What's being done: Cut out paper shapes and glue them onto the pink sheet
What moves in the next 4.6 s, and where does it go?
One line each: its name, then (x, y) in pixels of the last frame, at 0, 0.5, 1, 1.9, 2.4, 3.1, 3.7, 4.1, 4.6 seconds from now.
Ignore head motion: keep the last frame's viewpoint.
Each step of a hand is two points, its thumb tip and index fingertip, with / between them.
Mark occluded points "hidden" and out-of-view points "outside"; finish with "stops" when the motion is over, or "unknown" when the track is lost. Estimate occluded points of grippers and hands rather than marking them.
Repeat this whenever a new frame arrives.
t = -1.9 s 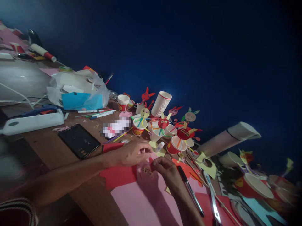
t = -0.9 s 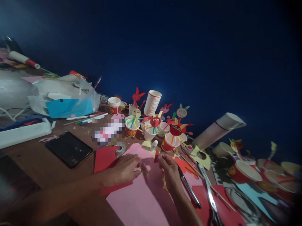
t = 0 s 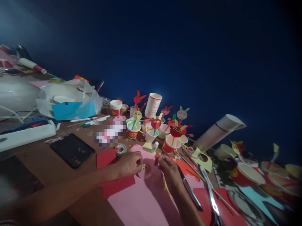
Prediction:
pink paper face cutout: (146, 169) (154, 152) (159, 151) (165, 164) stops
small red paper strip: (157, 159) (156, 160) (159, 156) (172, 157) (169, 150) (168, 149) (168, 148) stops
left hand: (140, 165)/(140, 167) (149, 150)/(147, 152) (158, 144)/(155, 152) (165, 155)/(161, 162) (165, 157)/(161, 165) (165, 156)/(161, 162) (163, 155)/(160, 161) (162, 155)/(159, 161) (164, 157)/(162, 158)
right hand: (158, 158)/(158, 162) (157, 160)/(158, 164) (160, 156)/(160, 161) (172, 149)/(171, 153) (172, 149)/(170, 152) (170, 151)/(169, 154) (169, 151)/(168, 152) (166, 152)/(169, 149) (165, 152)/(168, 149)

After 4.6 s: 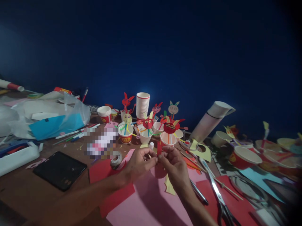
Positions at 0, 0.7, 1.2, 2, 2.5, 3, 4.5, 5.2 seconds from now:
pink paper face cutout: (160, 169) (157, 166) (157, 166) (153, 155) (152, 157) (153, 154) (149, 159) (143, 170)
small red paper strip: (159, 149) (155, 147) (155, 149) (149, 141) (148, 141) (149, 140) (144, 143) (143, 155)
left hand: (159, 159)/(157, 160) (155, 155)/(153, 156) (156, 155)/(155, 156) (146, 143)/(150, 149) (153, 147)/(151, 152) (147, 141)/(152, 148) (152, 149)/(152, 153) (144, 167)/(146, 164)
right hand: (159, 154)/(163, 149) (159, 153)/(158, 156) (159, 153)/(157, 155) (161, 152)/(160, 158) (160, 153)/(160, 160) (159, 153)/(159, 160) (178, 141)/(175, 144) (179, 173)/(175, 176)

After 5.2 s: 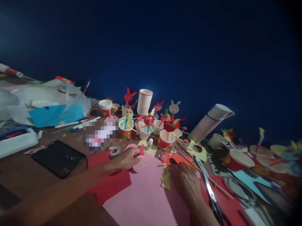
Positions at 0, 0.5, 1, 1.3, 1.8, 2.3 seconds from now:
red paper sheet with a round notch: (111, 180) (111, 180) (111, 180) (111, 180) (109, 178) (125, 162)
left hand: (142, 161)/(144, 159) (138, 157)/(145, 150) unknown
right hand: (175, 170)/(171, 172) (173, 169)/(171, 171) (172, 168)/(170, 167) (151, 171)/(150, 174) (132, 179)/(131, 180) (145, 164)/(145, 170)

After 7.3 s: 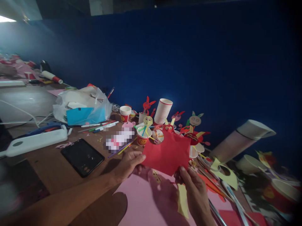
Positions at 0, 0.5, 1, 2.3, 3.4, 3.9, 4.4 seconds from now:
red paper sheet with a round notch: (167, 153) (168, 182) (173, 195) (148, 138) (148, 137) (146, 145) (147, 145)
scissors with black handles: (235, 204) (235, 204) (235, 204) (248, 223) hidden (160, 192) (146, 182)
left hand: (147, 156)/(145, 163) (152, 175)/(148, 178) (154, 189)/(155, 192) (147, 156)/(147, 159) (145, 155)/(145, 154) (144, 153)/(146, 149) (146, 154)/(147, 149)
right hand: (180, 167)/(177, 177) (172, 176)/(172, 171) (171, 172)/(168, 180) (225, 213)/(223, 213) unknown

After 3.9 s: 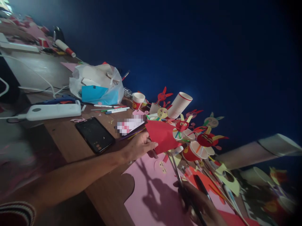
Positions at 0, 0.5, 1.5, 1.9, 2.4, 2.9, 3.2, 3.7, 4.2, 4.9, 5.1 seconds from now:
red paper sheet with a round notch: (161, 136) (162, 136) (165, 139) (164, 141) (165, 141) (165, 141) (165, 141) (165, 141) (166, 143) stops
scissors with black handles: (182, 185) (171, 177) stops
left hand: (160, 144)/(160, 140) (162, 145)/(161, 140) (161, 150)/(161, 143) (162, 149)/(162, 143) (163, 148)/(163, 144) (163, 149)/(163, 142) (163, 149)/(163, 142) (162, 145)/(159, 152) (161, 146)/(158, 154) stops
right hand: (185, 205)/(177, 184) (171, 192)/(165, 177) (172, 189)/(162, 176) (168, 189)/(163, 178) (167, 189)/(164, 177) (167, 188)/(163, 179) (166, 189)/(163, 178) (167, 188)/(163, 179) (165, 190)/(162, 179) stops

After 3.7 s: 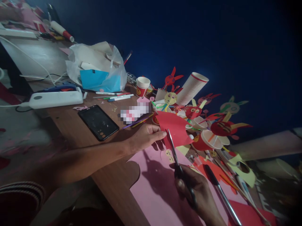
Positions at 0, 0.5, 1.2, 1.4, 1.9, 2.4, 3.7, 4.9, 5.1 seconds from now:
red paper sheet with a round notch: (173, 129) (174, 131) (175, 132) (175, 132) (175, 132) (175, 132) (172, 150) (166, 153) (166, 154)
scissors with black handles: (178, 166) (177, 166) (178, 167) (178, 167) (178, 166) (178, 167) (180, 176) (177, 179) (178, 180)
left hand: (170, 133)/(166, 141) (169, 135)/(165, 143) (169, 136)/(166, 143) (169, 136)/(166, 143) (169, 139)/(168, 140) (168, 138)/(166, 141) (161, 149)/(161, 151) (157, 155)/(153, 154) (156, 156)/(153, 154)
right hand: (174, 179)/(169, 168) (172, 180)/(168, 168) (174, 182)/(170, 169) (173, 181)/(169, 170) (174, 181)/(170, 169) (175, 182)/(171, 171) (178, 196)/(170, 178) (178, 202)/(169, 185) (177, 202)/(169, 186)

